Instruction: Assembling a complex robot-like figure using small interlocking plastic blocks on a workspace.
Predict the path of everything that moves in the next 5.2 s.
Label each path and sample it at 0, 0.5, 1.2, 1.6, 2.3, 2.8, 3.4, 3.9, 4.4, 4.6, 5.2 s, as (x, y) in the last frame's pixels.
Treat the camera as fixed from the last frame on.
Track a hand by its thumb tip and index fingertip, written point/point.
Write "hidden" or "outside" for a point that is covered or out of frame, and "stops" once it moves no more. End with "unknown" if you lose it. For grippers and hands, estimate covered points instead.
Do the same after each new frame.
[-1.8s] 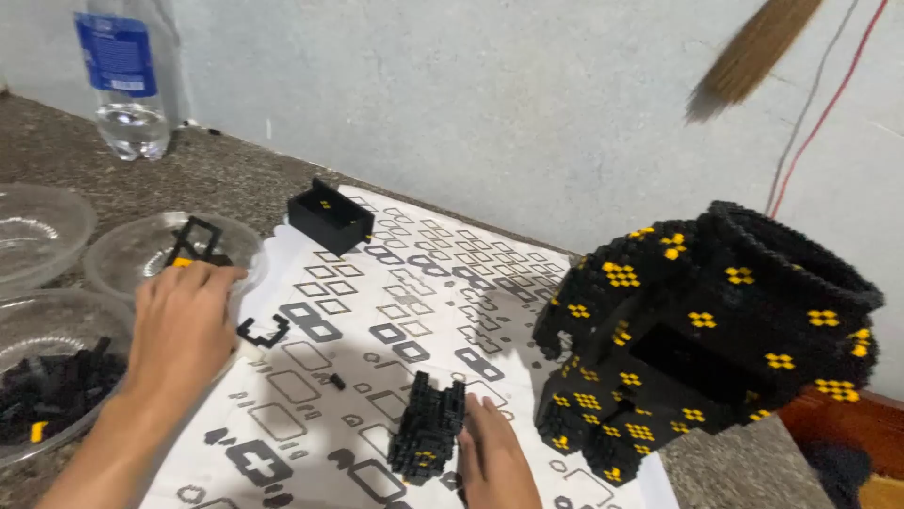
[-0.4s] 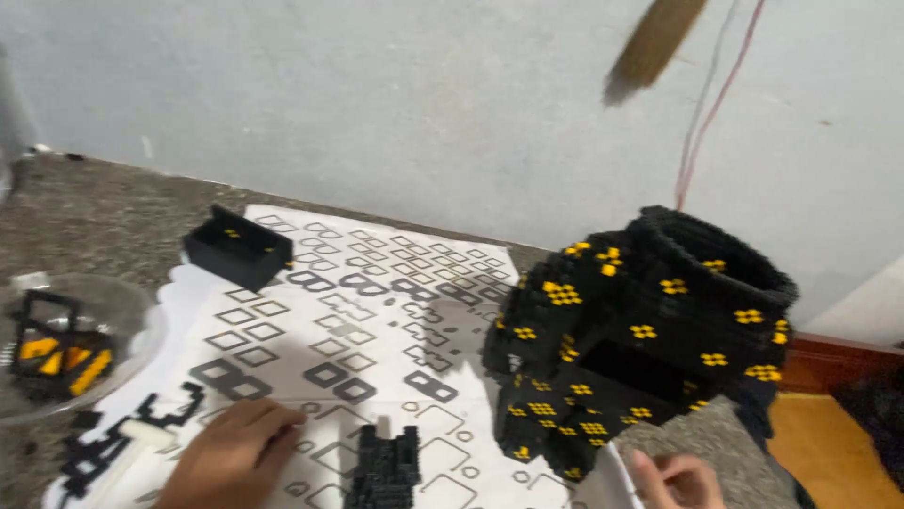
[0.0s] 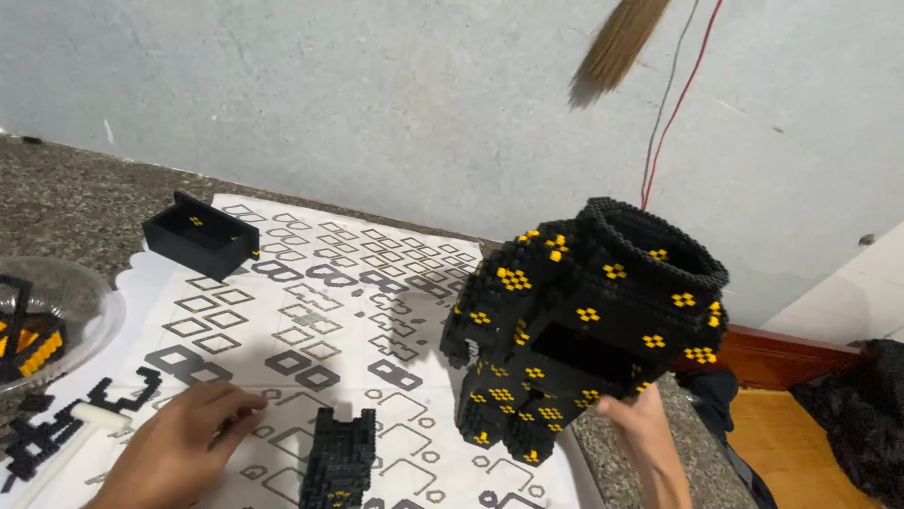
large black and yellow block robot body: (586, 332) (607, 347) (684, 400) (674, 394) (691, 395) (685, 402) (680, 379) stops
black and yellow block forearm section: (339, 460) (339, 460) (339, 460) (339, 460) (339, 460) (339, 460) (339, 460) (339, 460) (338, 459) (360, 439) (386, 409)
small single black brick: hidden hidden hidden hidden hidden (242, 445) (237, 413) (247, 420) (249, 416) stops
left hand: (257, 416)/(263, 410) (253, 422)/(261, 415) (257, 421)/(263, 410) (255, 422)/(263, 413) (255, 419)/(261, 413) (244, 456)/(251, 449) (237, 419)/(245, 407) (242, 421)/(252, 414) (298, 446)/(314, 411) (331, 435)/(342, 402) (358, 407)/(363, 376)
right hand: (595, 395)/(617, 338) (603, 396)/(631, 351) (667, 445)/(716, 411) (658, 449)/(704, 418) (669, 427)/(747, 408) (669, 466)/(744, 459) (622, 473)/(661, 426) (317, 494)/(367, 388) (296, 496)/(324, 423) (327, 468)/(358, 392) (357, 422)/(383, 367)

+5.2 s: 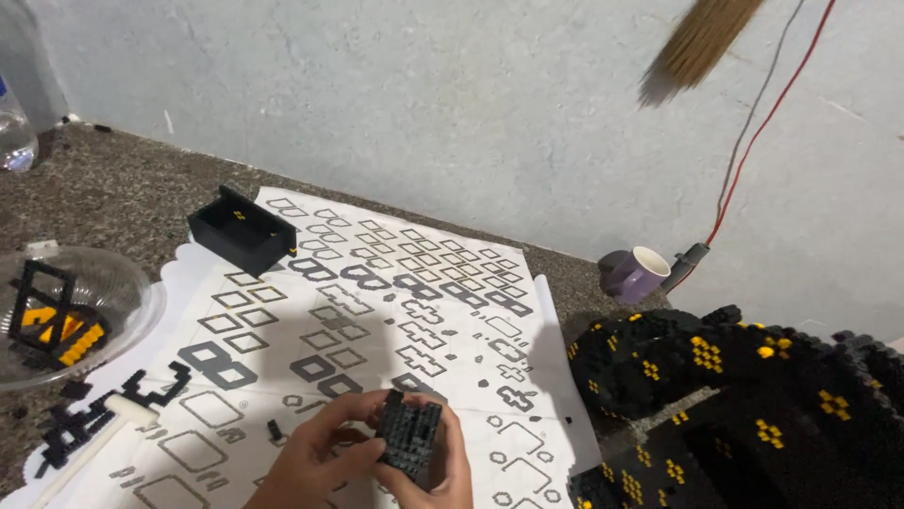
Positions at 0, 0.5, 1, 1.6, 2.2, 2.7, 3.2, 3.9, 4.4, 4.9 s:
black and yellow block forearm section: (410, 436) (413, 435) (413, 433) (417, 435) (415, 411) (411, 408) (410, 411) stops
left hand: (379, 437)/(388, 400) (379, 449)/(393, 400) (379, 446)/(393, 399) (385, 456)/(397, 406) (352, 440)/(375, 456) (363, 446)/(372, 429) (369, 449)/(385, 422) (375, 457)/(385, 418) (373, 453)/(388, 415) (383, 468)/(391, 411)
right hand: (373, 460)/(407, 399) (376, 459)/(416, 398) (374, 458)/(413, 399) (376, 459)/(417, 396) (380, 458)/(452, 387) (373, 464)/(441, 386) (373, 466)/(444, 386) (403, 460)/(454, 384) (392, 464)/(444, 388) (392, 462)/(446, 391)

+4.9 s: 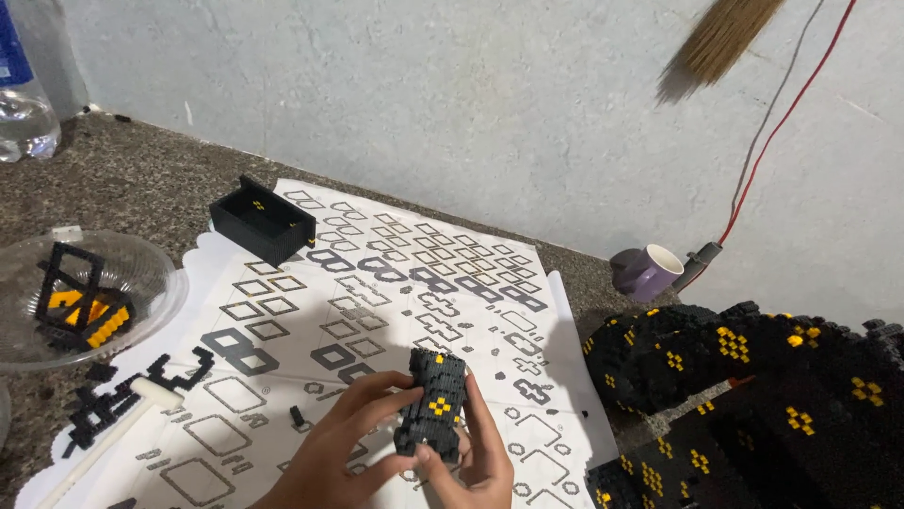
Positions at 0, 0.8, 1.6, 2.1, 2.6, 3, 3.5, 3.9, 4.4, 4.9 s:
left hand: (409, 451)/(417, 396) (397, 445)/(413, 419) (399, 446)/(416, 420) (405, 445)/(415, 418) (401, 449)/(414, 424) (406, 443)/(408, 436) (410, 443)/(405, 437) (410, 446)/(406, 437) (406, 448)/(394, 446) (396, 447)/(393, 455)

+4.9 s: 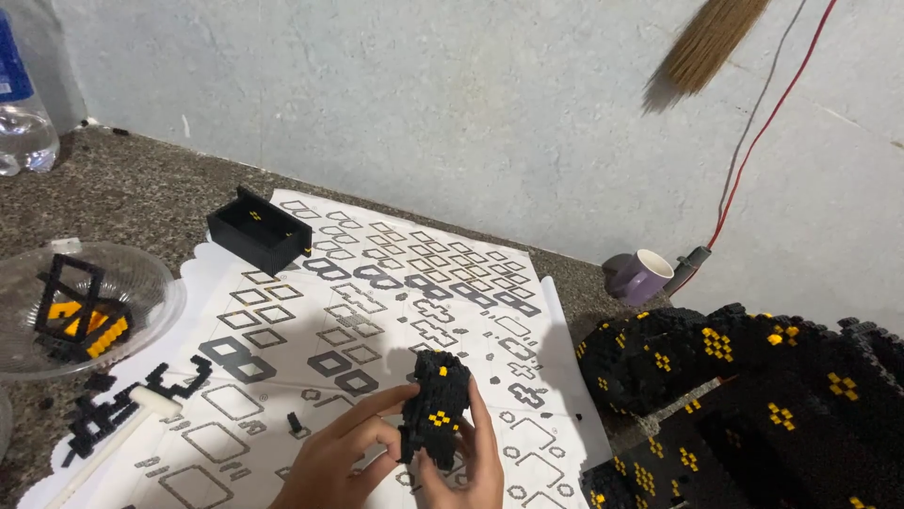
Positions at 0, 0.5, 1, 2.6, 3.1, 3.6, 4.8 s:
large black and yellow block robot body: (749, 424) (749, 424) (749, 424) (866, 498) (834, 482) (501, 414) (440, 389)
black and yellow block forearm section: (435, 410) (436, 405) (454, 425) hidden hidden outside outside
left hand: (392, 451)/(389, 459) (401, 441)/(394, 456) (416, 453)/(410, 470) (763, 508)/(665, 453) outside/(699, 449) (458, 439)/(422, 411) (413, 439)/(413, 372)
right hand: (421, 454)/(473, 378) (470, 439)/(473, 377) (464, 423)/(491, 387) unknown

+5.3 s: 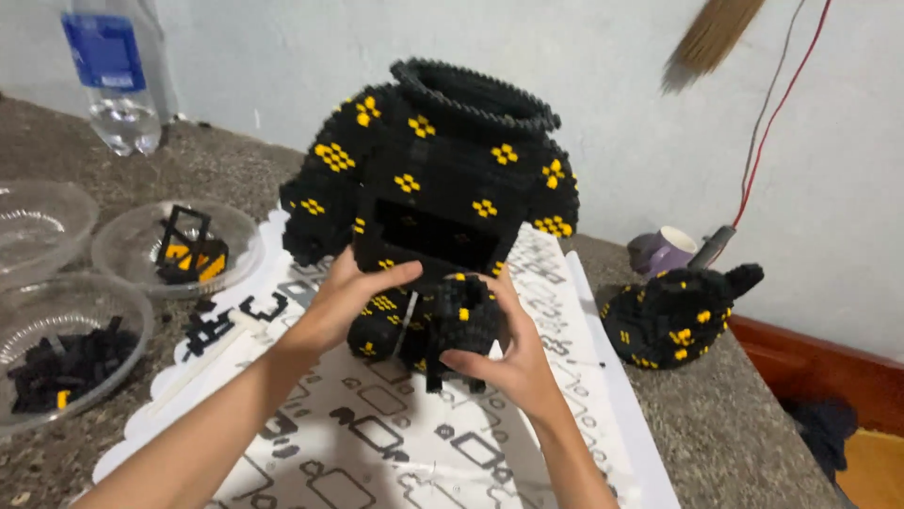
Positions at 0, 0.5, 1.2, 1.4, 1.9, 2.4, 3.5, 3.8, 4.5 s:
large black and yellow block robot body: (438, 219) (460, 216) (463, 242) stops
black and yellow block forearm section: (460, 325) (487, 321) (478, 344) (472, 362) (473, 408) (453, 410) (432, 418) stops
left hand: (427, 275)/(403, 238) (440, 274)/(408, 232) (444, 290)/(421, 247) (435, 290)/(424, 233) (361, 355)/(364, 331) (330, 349)/(327, 380) (298, 422)/(310, 414) (287, 325)/(296, 320) (285, 332)/(285, 309)
right hand: (438, 358)/(461, 278) (467, 350)/(501, 275) (458, 377)/(485, 292) (452, 384)/(471, 303) (456, 407)/(475, 366) (433, 418)/(466, 360) (400, 453)/(431, 379) (407, 449)/(438, 383) (409, 444)/(446, 379)

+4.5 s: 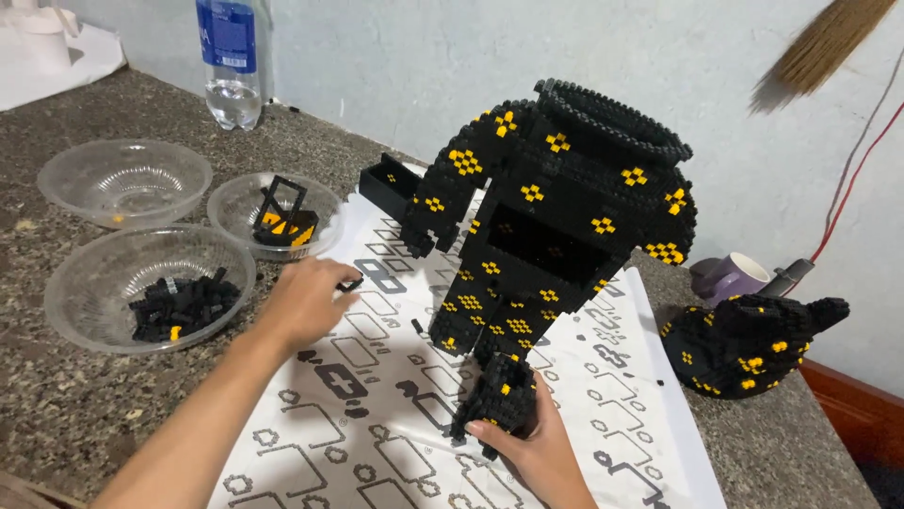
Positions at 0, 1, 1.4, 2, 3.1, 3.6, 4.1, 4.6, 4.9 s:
C-shaped black block piece: (349, 284) (376, 314) (385, 319) (399, 343) (414, 345) (424, 351) stops
left hand: (362, 299)/(362, 280) (384, 336)/(392, 298) (381, 339)/(406, 301) (386, 344)/(414, 328) (406, 348)/(419, 340) (400, 361)/(414, 356) (399, 359)/(407, 364) (390, 358)/(397, 368) (411, 329)/(418, 331)
right hand: (472, 418)/(507, 365) (471, 416)/(501, 369) (473, 410)/(506, 366) (475, 412)/(517, 353) stops

